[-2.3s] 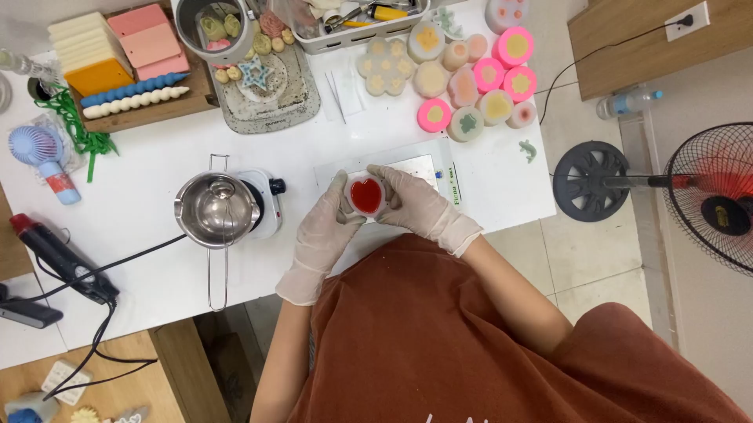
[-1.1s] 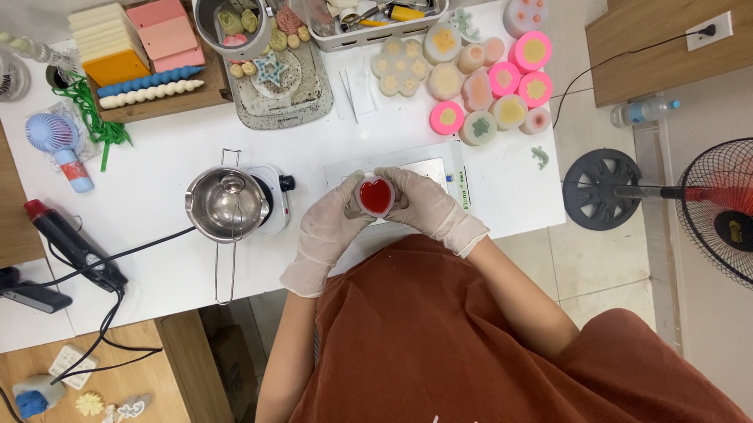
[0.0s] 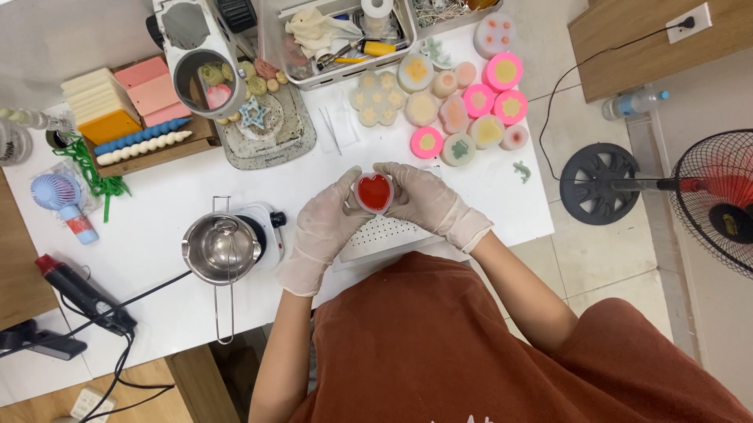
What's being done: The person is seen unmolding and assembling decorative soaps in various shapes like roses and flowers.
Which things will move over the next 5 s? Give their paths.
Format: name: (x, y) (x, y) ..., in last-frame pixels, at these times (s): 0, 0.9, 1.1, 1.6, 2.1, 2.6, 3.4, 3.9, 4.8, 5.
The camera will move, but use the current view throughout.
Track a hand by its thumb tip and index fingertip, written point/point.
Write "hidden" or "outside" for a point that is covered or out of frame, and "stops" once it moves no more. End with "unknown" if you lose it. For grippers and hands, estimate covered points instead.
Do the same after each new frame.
heart-shaped mold with red filling: (373, 192) (423, 124) (440, 107) (457, 70) (453, 61) (451, 64) (448, 69) (448, 70) (445, 75) (446, 75)
left hand: (376, 213)/(357, 169) (419, 149)/(410, 104) (436, 128)/(427, 87) (449, 90)/(441, 52) (440, 87)/(439, 43) (439, 93)/(433, 50) (434, 93)/(430, 66) (433, 97)/(429, 72) stops
right hand: (384, 213)/(378, 167) (429, 147)/(429, 101) (445, 128)/(443, 89) (467, 93)/(461, 47) (463, 78)/(462, 43) (461, 73)/(458, 39) (459, 74)/(455, 46) (458, 76)/(454, 48) (455, 82)/(451, 51) (453, 82)/(451, 52)

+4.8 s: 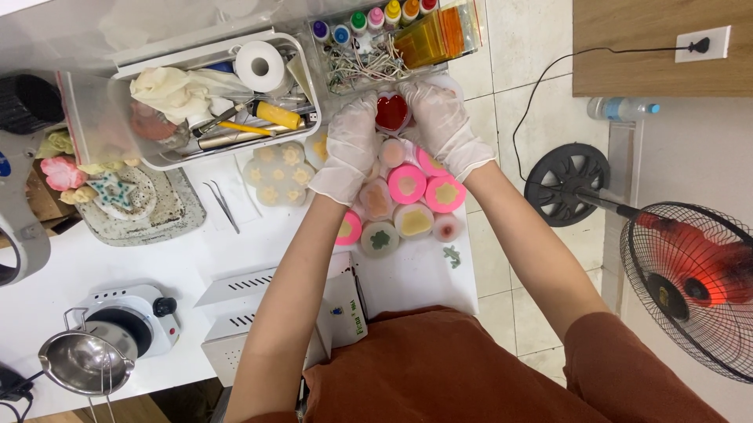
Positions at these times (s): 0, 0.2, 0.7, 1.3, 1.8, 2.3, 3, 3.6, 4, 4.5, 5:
heart-shaped mold with red filling: (392, 112) (393, 111) (392, 109) (390, 107) (400, 136) stops
round white silicone rose mold: (316, 147) (316, 147) (316, 147) (316, 147) (316, 147) (316, 147) (316, 147) (316, 147) (332, 161) (335, 150) (328, 188)
yellow rose-shaped soap: (321, 146) (321, 146) (321, 146) (321, 146) (321, 146) (321, 146) (321, 146) (321, 146) (339, 158) (342, 147) (336, 185)
left hand: (377, 132)/(374, 102) (375, 127)/(375, 99) (371, 123)/(371, 106) (369, 129)/(366, 99) (374, 192)/(356, 148) (364, 302)/(329, 256) (312, 380)/(282, 347) (233, 373)/(202, 340) (216, 372)/(189, 341) (227, 378)/(194, 351) (257, 391)/(221, 352)
right hand: (401, 129)/(397, 89) (399, 128)/(399, 88) (404, 125)/(399, 82) (400, 121)/(400, 88) (424, 163)/(406, 130) (444, 301)/(420, 306) (366, 213)/(373, 172) (339, 167)/(354, 123) (347, 158)/(363, 112) (344, 152)/(362, 99) (335, 181)/(349, 126)

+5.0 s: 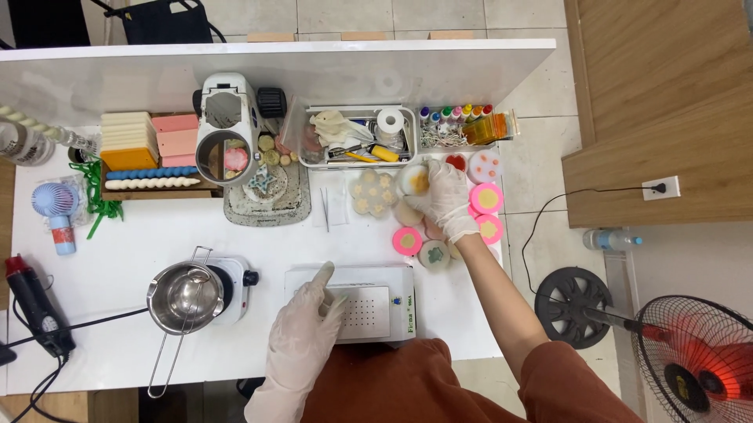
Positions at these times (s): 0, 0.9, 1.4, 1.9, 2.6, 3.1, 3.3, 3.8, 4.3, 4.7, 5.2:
round white silicone rose mold: (415, 181) (298, 291) (288, 294) (292, 288) (274, 288) (287, 307) (286, 308) (302, 288) (307, 286) stops
yellow rose-shaped soap: (419, 182) (299, 295) (287, 298) (289, 292) (275, 291) (285, 312) (283, 313) (301, 292) (305, 289) (304, 289) (300, 284)
left hand: (347, 304)/(328, 266) (289, 250)/(311, 224) (265, 245)/(301, 230) (260, 242)/(301, 230) (269, 251)/(294, 226) (273, 245)/(309, 251) (268, 248)/(308, 246) (289, 250)/(314, 215) (303, 249)/(320, 246) (288, 240)/(316, 244) (286, 243)/(316, 247)
right hand: (408, 197)/(425, 162) (338, 259)/(321, 227) (341, 256)/(331, 221) (361, 249)/(340, 222) (347, 253)/(327, 250) (343, 248)/(327, 253) (349, 247)/(335, 257) (368, 229)/(347, 222) (337, 239)/(340, 237) (349, 236)/(337, 241) (343, 241)/(339, 226)

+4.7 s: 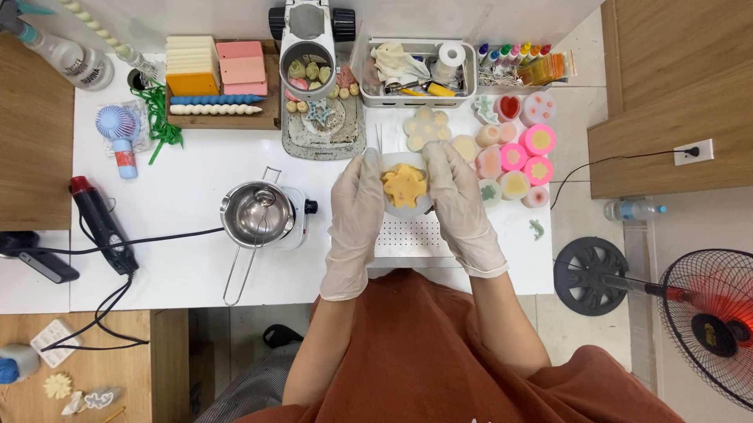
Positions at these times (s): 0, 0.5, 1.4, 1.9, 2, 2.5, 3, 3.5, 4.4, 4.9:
round white silicone rose mold: (405, 184) (399, 183) (396, 171) (404, 237) (404, 241) (405, 245) (405, 242) (405, 249) (406, 253) (406, 237)
left hand: (370, 155)/(391, 165) (366, 159)/(387, 170) (354, 163)/(372, 142) (388, 241)/(398, 219) (392, 249)/(400, 223) (396, 248)/(393, 234) (399, 243)/(384, 235) (405, 248)/(395, 244) (402, 259)/(395, 249) (403, 243)/(395, 227)
right hand: (432, 151)/(416, 159) (427, 155)/(416, 146) (413, 194)/(421, 162) (429, 252)/(419, 220) (430, 261)/(419, 226) (421, 252)/(421, 229) (420, 241)/(421, 231) (413, 246)/(410, 236) (412, 255)/(408, 237) (408, 241)/(412, 222)

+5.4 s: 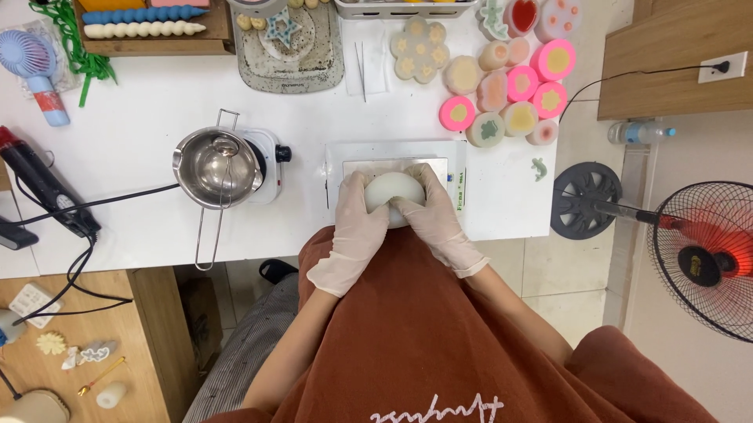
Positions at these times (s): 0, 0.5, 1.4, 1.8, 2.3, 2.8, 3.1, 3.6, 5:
round white silicone rose mold: (394, 195) (396, 204) (405, 238) (416, 309) (425, 308) (427, 293) (428, 279) (407, 265) (350, 268)
yellow rose-shaped soap: hidden (385, 186) (388, 211) stops
left hand: (381, 204)/(372, 185) (380, 216)/(375, 191) (395, 245)/(397, 235) (401, 307)/(390, 337) (409, 323)/(404, 343) (405, 313)/(415, 337) (399, 334)/(407, 225) (392, 238)/(415, 223) (336, 243)/(351, 238)
right hand: (392, 200)/(400, 178) (400, 210)/(406, 183) (408, 238)/(417, 228) (433, 305)/(437, 324) (442, 308)/(452, 332) (450, 290)/(452, 306) (451, 290)/(449, 294) (431, 287)/(415, 285) (389, 233)/(389, 193)

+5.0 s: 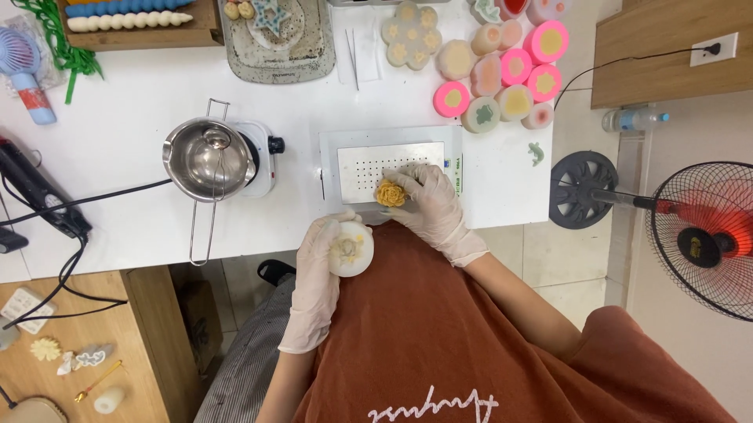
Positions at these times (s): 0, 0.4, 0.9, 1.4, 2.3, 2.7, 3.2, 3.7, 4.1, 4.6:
round white silicone rose mold: (348, 248) (346, 233) (347, 224) (386, 210) (376, 181) (330, 174) (352, 165) (372, 159) (377, 165) (342, 177)
yellow rose-shaped soap: (391, 193) (447, 159) (534, 159) (542, 171) stops
left hand: (333, 222)/(348, 218) (330, 207)/(345, 202) (330, 198)/(343, 192) (375, 182)/(384, 179) (356, 156)/(364, 149) (311, 155)/(318, 147) (337, 161)/(320, 136) (371, 167)/(349, 136) (379, 177)/(357, 147) (341, 157)/(340, 139)
right hand: (387, 214)/(386, 172) (429, 173)/(447, 139) (510, 170)/(541, 148) (518, 175)/(553, 164) (388, 173)/(393, 154) (422, 156)/(430, 147) (440, 162)/(443, 148) (398, 169)/(401, 152) (389, 175)/(398, 162) (439, 153)/(443, 152)

